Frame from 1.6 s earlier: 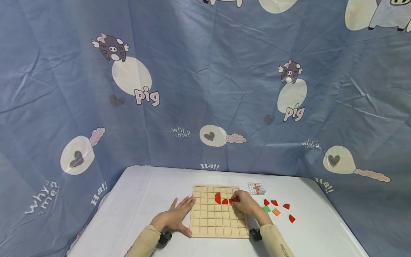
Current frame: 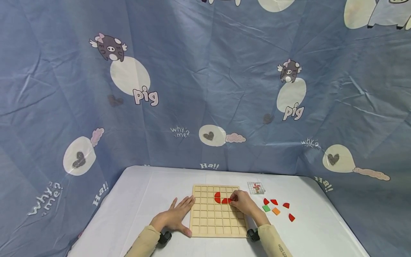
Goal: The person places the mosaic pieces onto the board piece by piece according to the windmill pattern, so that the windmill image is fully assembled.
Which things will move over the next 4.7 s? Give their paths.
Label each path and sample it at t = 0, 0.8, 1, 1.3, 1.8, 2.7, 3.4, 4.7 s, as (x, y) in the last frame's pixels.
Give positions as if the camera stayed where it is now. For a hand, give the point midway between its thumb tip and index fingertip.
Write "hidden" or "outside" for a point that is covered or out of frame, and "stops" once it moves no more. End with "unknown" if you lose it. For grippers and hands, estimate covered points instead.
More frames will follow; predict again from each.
red quarter-circle mosaic piece: (266, 201) (266, 201) (266, 201) hidden hidden (266, 200) (264, 200) (253, 203)
right hand: (226, 201) (233, 200) (239, 199) (247, 198) (258, 200) (261, 202) (259, 202) (249, 205)

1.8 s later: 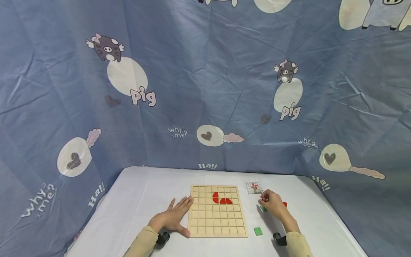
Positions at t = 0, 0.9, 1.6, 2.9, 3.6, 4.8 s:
red quarter-circle mosaic piece: hidden (263, 200) (262, 200) (251, 203) (251, 202) (227, 203)
right hand: (256, 199) (259, 201) (257, 202) (247, 204) (247, 203) (223, 204)

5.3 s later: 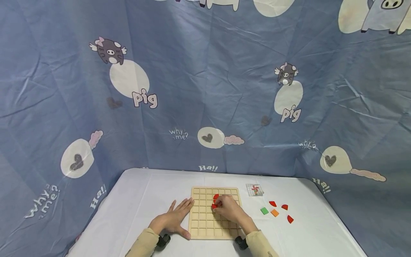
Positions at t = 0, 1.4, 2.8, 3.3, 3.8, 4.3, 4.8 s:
right hand: (210, 208) (205, 208) (208, 204) (219, 205) (244, 202) (263, 198) (268, 200)

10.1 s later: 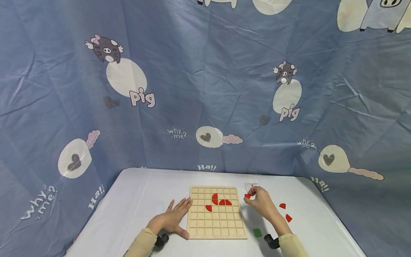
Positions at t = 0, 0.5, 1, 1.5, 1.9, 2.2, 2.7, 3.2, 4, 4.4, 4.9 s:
red quarter-circle mosaic piece: (248, 196) (228, 201) (220, 205) (218, 208) (217, 208) stops
right hand: (242, 197) (224, 202) (215, 206) (212, 209) (212, 210) (211, 209) (209, 208) (210, 209) (211, 206) (214, 205) (225, 209)

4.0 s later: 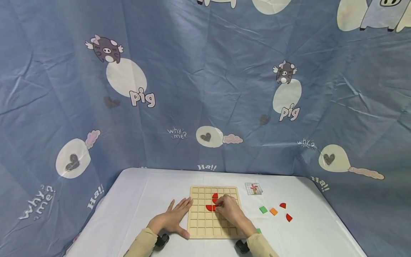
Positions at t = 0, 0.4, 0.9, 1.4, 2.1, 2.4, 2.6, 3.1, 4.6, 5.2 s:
red quarter-circle mosaic piece: (283, 206) (283, 206) (283, 206) (283, 206) (283, 206) (283, 206) (283, 205) (282, 205) (279, 203) (258, 199)
right hand: (211, 207) (214, 205) (225, 209) (250, 205) (276, 202) (280, 204) (280, 205) (279, 207) (274, 205) (253, 201)

